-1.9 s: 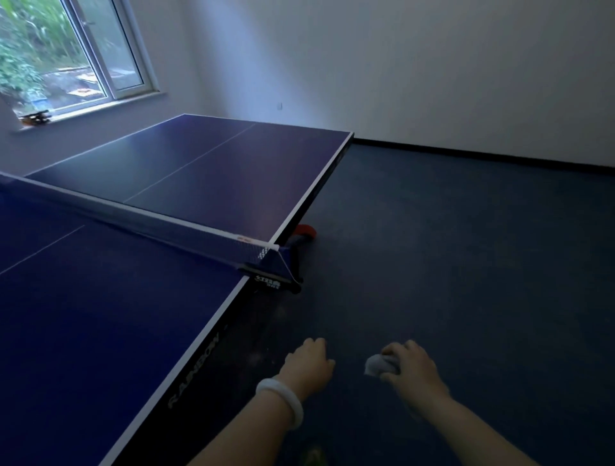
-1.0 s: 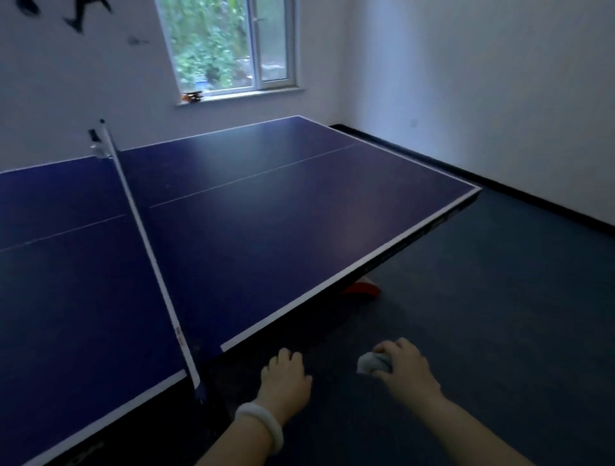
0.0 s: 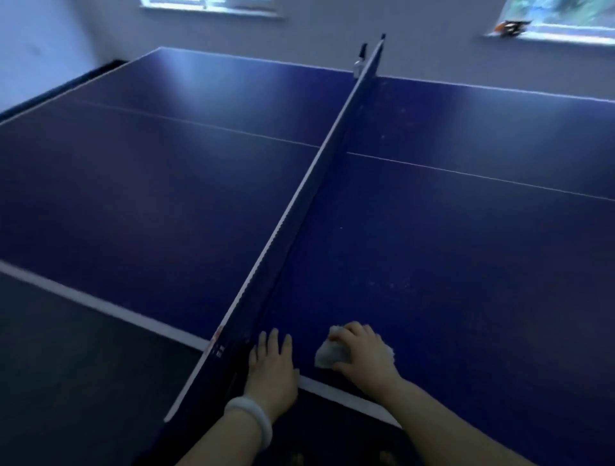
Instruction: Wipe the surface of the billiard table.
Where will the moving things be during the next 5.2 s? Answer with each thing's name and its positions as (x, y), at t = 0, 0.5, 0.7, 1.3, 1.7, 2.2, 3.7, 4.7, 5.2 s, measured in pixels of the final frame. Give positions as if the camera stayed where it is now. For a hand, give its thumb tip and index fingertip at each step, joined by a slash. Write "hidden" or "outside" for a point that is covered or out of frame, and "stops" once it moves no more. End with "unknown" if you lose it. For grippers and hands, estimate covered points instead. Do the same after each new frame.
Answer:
gray cleaning cloth: (344, 354) (346, 346) (344, 350) (313, 367) (283, 315) (302, 337) (334, 300) (418, 283) (391, 284)
left hand: (296, 361)/(286, 328) (358, 326)/(332, 311) (359, 346)/(330, 325) (330, 360)/(301, 341) (297, 309)/(276, 293) (316, 333)/(293, 313) (339, 299)/(322, 277) (430, 292)/(418, 267) (405, 296)/(394, 272)
right hand: (332, 358)/(327, 330) (363, 321)/(355, 299) (355, 312)/(346, 291) (349, 311)/(341, 290) (347, 314)/(339, 291) (374, 303)/(368, 282) (432, 298)/(431, 275) (443, 266)/(446, 252) (440, 267)/(446, 253)

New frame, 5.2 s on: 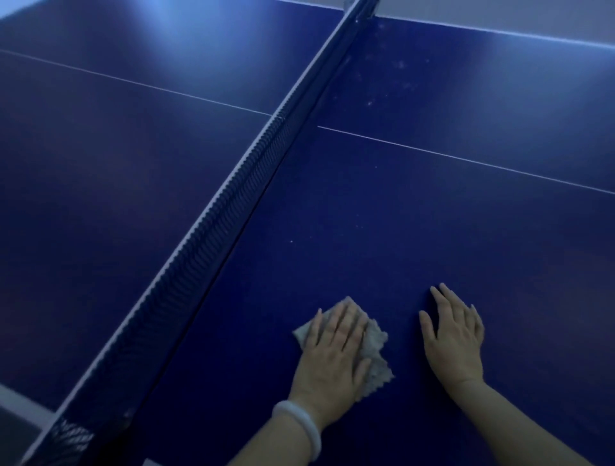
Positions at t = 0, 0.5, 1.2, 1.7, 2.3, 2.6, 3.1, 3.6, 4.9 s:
gray cleaning cloth: (344, 346) (234, 285) (268, 262) (304, 277) (330, 267) (330, 267) (350, 213) (313, 181) (371, 220)
left hand: (366, 356)/(357, 315) (256, 289)/(242, 263) (291, 273)/(280, 245) (324, 292)/(320, 258) (325, 250)/(321, 224) (280, 242)/(269, 219) (281, 242)/(269, 228) (281, 247)/(269, 226) (281, 243)/(268, 221)
right hand: (425, 312)/(436, 288) (368, 265)/(389, 249) (369, 259)/(390, 247) (370, 261)/(389, 248) (374, 263)/(386, 247) (339, 261)/(343, 239) (337, 217)/(346, 193) (304, 182)/(306, 162) (361, 220)/(372, 200)

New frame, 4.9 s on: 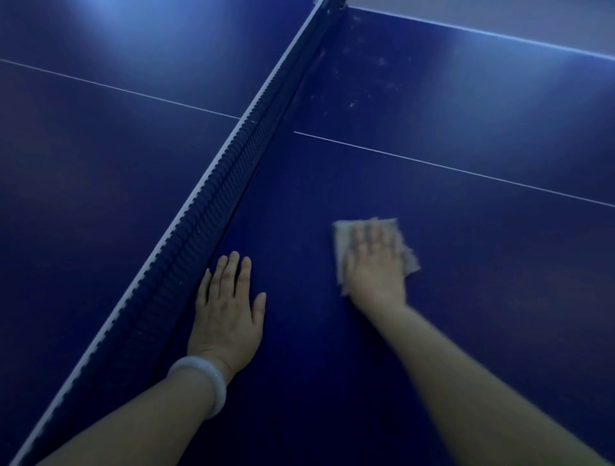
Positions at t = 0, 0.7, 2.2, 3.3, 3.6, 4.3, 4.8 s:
gray cleaning cloth: (373, 255) (416, 350) outside outside outside outside outside
left hand: (260, 292)/(241, 259) (260, 293)/(241, 258) (270, 450)/(259, 386) (270, 444)/(258, 385) (270, 445)/(259, 385) outside/(392, 420) outside/(392, 416)
right hand: (358, 251)/(368, 225) (396, 355)/(401, 316) (425, 450)/(452, 414) outside outside outside outside

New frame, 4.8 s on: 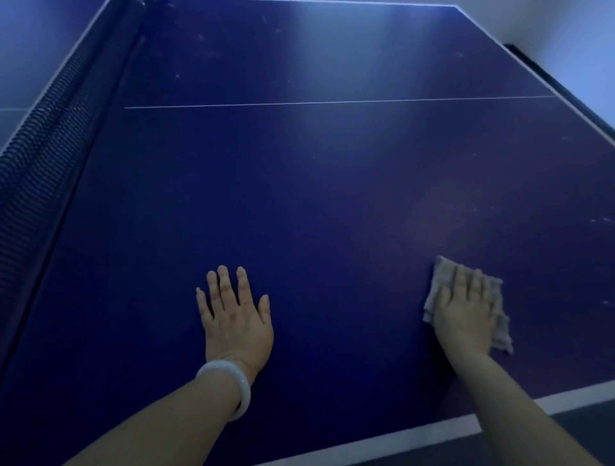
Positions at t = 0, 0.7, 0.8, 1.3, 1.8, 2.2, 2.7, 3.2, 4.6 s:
gray cleaning cloth: (468, 302) (371, 283) (332, 280) (414, 243) (386, 234) (398, 188) (384, 154) (405, 143) (353, 239)
left hand: (262, 295)/(234, 267) (261, 298)/(235, 278) (261, 297)/(235, 278) (262, 275)/(245, 273) (268, 196)/(236, 183) (267, 193)/(236, 185) (266, 202)/(238, 198) (266, 202)/(235, 196) (267, 199)/(236, 186)
right hand: (448, 288)/(463, 271) (351, 281)/(356, 255) (314, 284)/(307, 257) (397, 239)/(402, 219) (368, 234)/(365, 211) (381, 186)/(391, 165) (371, 150)/(375, 139) (392, 134)/(403, 125) (337, 238)/(335, 217)

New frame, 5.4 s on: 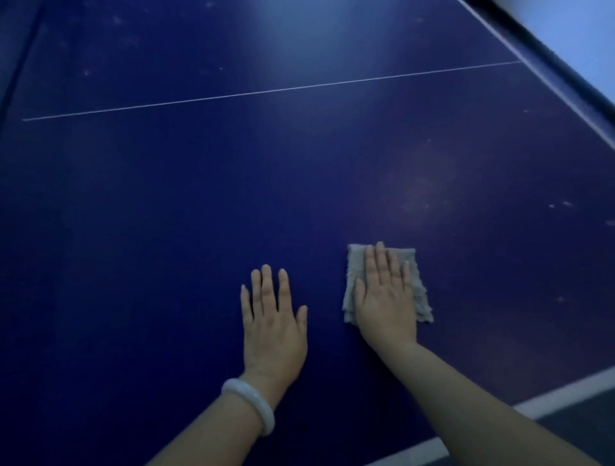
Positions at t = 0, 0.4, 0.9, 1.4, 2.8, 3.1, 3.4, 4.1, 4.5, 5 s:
gray cleaning cloth: (385, 283) (491, 330) (531, 367) (530, 369) (606, 330) (559, 314) (514, 296) (497, 305) (558, 277) outside
left hand: (299, 306)/(277, 276) (304, 305)/(278, 274) (304, 305)/(279, 272) (303, 305)/(279, 272) (432, 302)/(389, 274) (422, 303)/(383, 283) (421, 304)/(382, 284) (422, 302)/(382, 284) (421, 303)/(382, 283) (525, 277)/(480, 258)
right hand: (364, 278)/(377, 250) (475, 311)/(497, 290) (514, 356)/(525, 327) (505, 361)/(505, 326) (574, 319)/(605, 293) (533, 327)/(536, 287) (487, 295)/(503, 263) (483, 312)/(468, 282) (540, 270)/(538, 245) (593, 323)/(576, 291)

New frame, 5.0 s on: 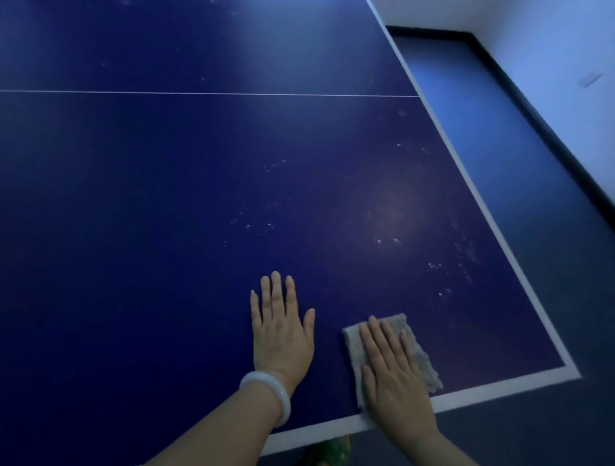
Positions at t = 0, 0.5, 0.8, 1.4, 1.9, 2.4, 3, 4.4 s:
gray cleaning cloth: (389, 363) (398, 349) (496, 337) (521, 342) (486, 307) (398, 243) (442, 260) (393, 353)
left hand: (309, 308)/(285, 283) (309, 313)/(283, 287) (308, 311)/(284, 284) (362, 280)/(339, 250) (356, 281)/(334, 256) (355, 282)/(333, 258) (356, 280)/(333, 257) (312, 296)/(281, 272)
right hand: (367, 363)/(368, 328) (378, 352)/(377, 318) (482, 319)/(496, 300) (503, 335)/(502, 308) (464, 312)/(461, 284) (375, 244)/(377, 217) (421, 266)/(417, 237) (365, 360)/(368, 321)

